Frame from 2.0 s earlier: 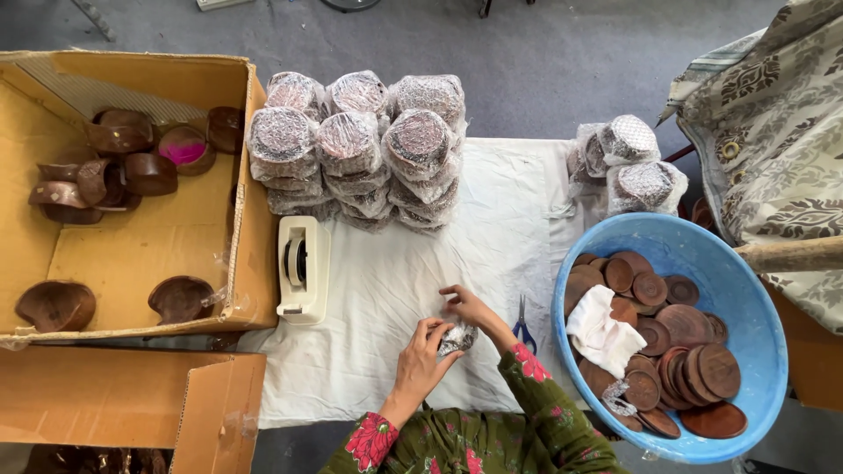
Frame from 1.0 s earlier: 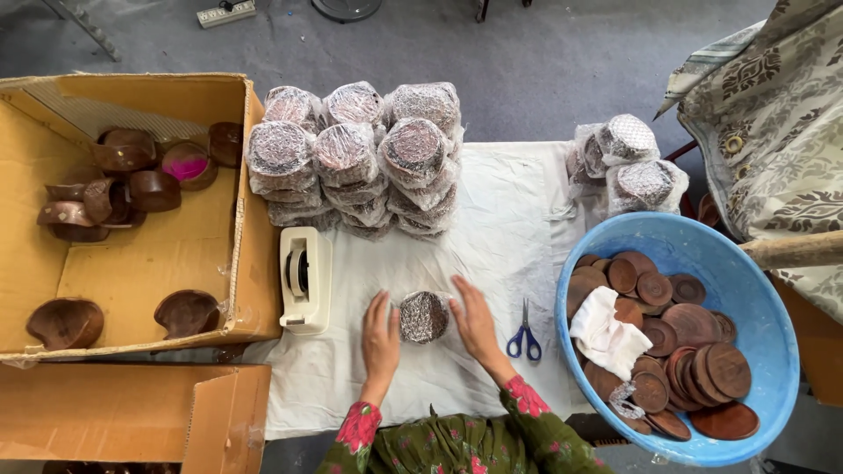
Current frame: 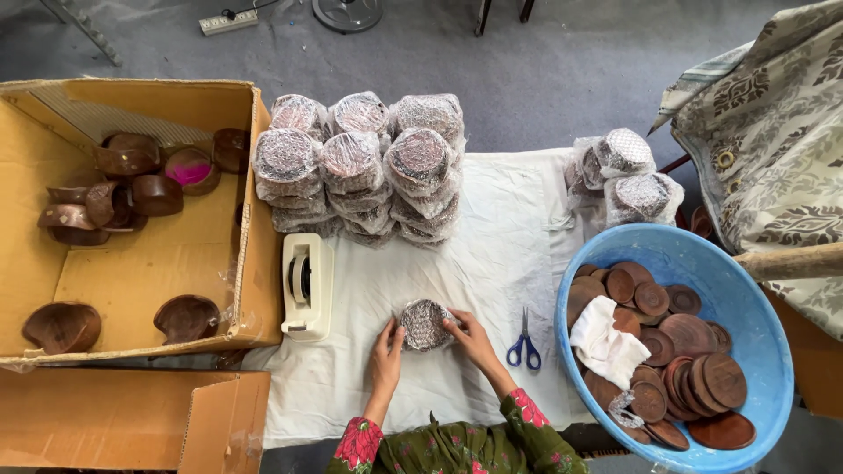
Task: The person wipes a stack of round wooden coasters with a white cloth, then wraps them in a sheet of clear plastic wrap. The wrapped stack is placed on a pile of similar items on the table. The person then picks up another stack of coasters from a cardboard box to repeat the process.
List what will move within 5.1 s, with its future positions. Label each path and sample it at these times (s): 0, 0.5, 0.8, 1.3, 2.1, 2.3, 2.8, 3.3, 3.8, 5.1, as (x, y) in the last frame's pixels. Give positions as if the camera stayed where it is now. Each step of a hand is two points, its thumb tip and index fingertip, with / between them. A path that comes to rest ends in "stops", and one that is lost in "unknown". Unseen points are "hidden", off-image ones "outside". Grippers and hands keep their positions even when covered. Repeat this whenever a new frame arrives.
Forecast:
bubble-wrapped coaster set: (424, 324) (442, 345) (451, 344) (486, 264) (490, 181) (490, 185) (490, 180) (503, 186) (515, 180) (487, 282)
left hand: (400, 329)/(391, 317) (425, 336)/(416, 325) (427, 326)/(423, 314) (406, 326)/(394, 308) (406, 326)/(395, 310) (407, 325)/(396, 309) (408, 324)/(398, 309) (407, 325)/(397, 309) (405, 323)/(395, 307) (483, 285)/(473, 279)
right hand: (447, 321)/(446, 309) (468, 337)/(467, 339) (475, 347)/(473, 337) (503, 275)/(502, 280) (502, 189)/(502, 198) (501, 190)/(504, 200) (492, 192)/(516, 188) (515, 197)/(520, 197) (534, 194)/(532, 194) (591, 211)/(616, 184)

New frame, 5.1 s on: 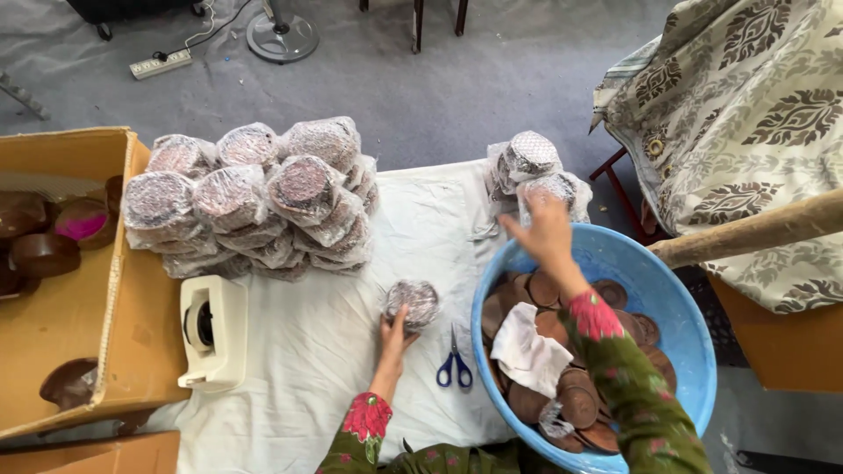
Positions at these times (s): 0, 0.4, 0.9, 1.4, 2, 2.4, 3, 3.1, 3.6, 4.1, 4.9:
bubble-wrapped coaster set: (412, 304) (413, 314) (409, 309) (409, 309) (414, 307) (431, 276) (497, 224) (496, 222) (500, 219) (499, 220) (501, 234)
left hand: (405, 309)/(400, 302) (414, 305)/(381, 295) (478, 320)/(474, 328) (473, 325)/(467, 324) (436, 329)/(399, 282) (441, 300)/(421, 258) (496, 235)/(470, 215) (489, 233)/(467, 225) (486, 217)/(467, 201) (486, 217)/(472, 194) (418, 403)/(401, 372)
right hand: (498, 224)/(519, 194) (521, 209)/(566, 172) (540, 200)/(578, 177) (532, 209)/(576, 178) (541, 198)/(561, 176) (538, 198)/(554, 177) (542, 199)/(557, 175) (543, 197)/(561, 173) (543, 194)/(564, 174) (545, 197)/(563, 177) (509, 348)/(511, 319)

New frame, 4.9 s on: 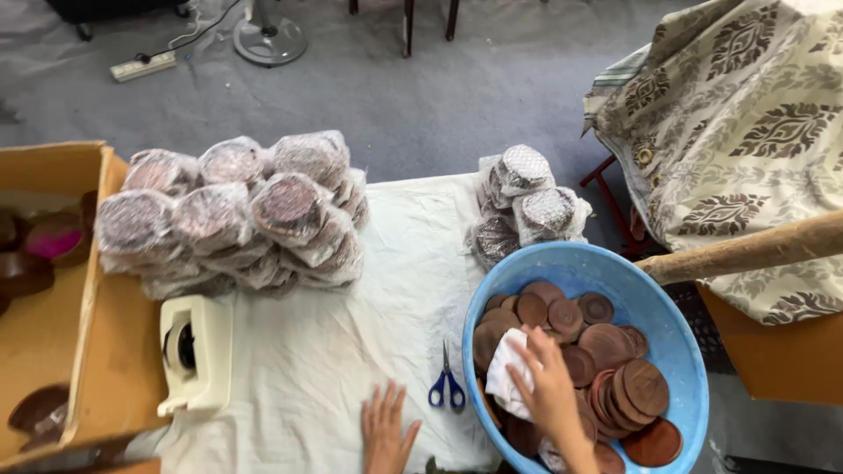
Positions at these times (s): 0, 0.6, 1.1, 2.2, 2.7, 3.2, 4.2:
dark wooden coaster holder: (20, 274) (20, 274) (20, 274) (20, 274) (34, 244) (76, 322) (105, 349)
left hand: (415, 417)/(398, 386) outside/(412, 455) outside (14, 347)/(3, 330) (82, 267)/(30, 228) (117, 313)/(122, 296) (131, 318)/(191, 316)
right hand: (509, 366)/(512, 337) (400, 459)/(389, 416) (331, 394)/(358, 343) (338, 381)/(355, 339) (334, 379)/(349, 338) (331, 379)/(348, 338) (335, 382)/(348, 346)

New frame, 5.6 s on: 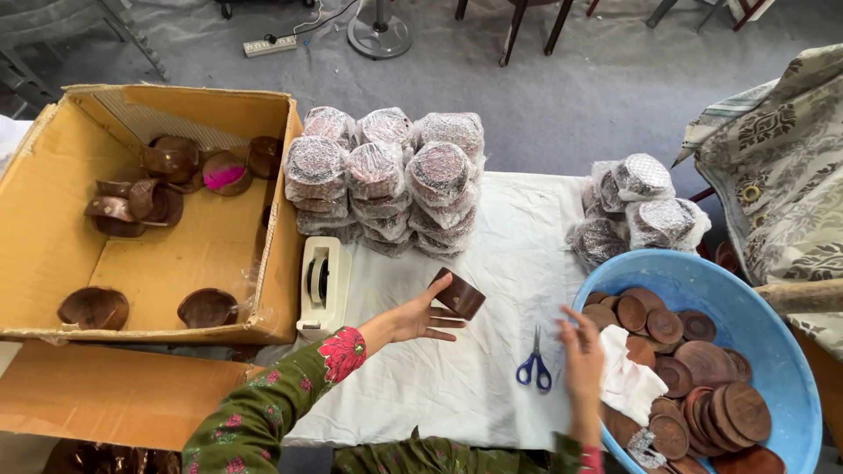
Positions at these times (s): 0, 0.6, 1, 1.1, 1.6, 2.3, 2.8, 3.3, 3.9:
dark wooden coaster holder: (457, 294) (447, 294) (449, 299) (451, 314) (464, 329) (464, 319) (455, 331) (452, 333) (453, 313)
white wiping cloth: (628, 375) (606, 358) (622, 353) (622, 349) (619, 348) (528, 314) (447, 302) (453, 313) (482, 346)
left hand: (448, 279)/(460, 298) (428, 269)/(457, 296) (446, 288)/(438, 283) (453, 328)/(442, 290) (463, 353)/(459, 323) (466, 349)/(451, 296) (464, 352)/(446, 306) (464, 342)/(448, 298) (448, 316)/(425, 295)
right hand: (563, 326)/(563, 310) (603, 361)/(627, 354) (622, 351)/(640, 359) (623, 348)/(640, 354) (619, 345)/(637, 350) (539, 329)/(538, 299) (455, 298)/(457, 302) (461, 326)/(457, 311) (499, 340)/(497, 322)

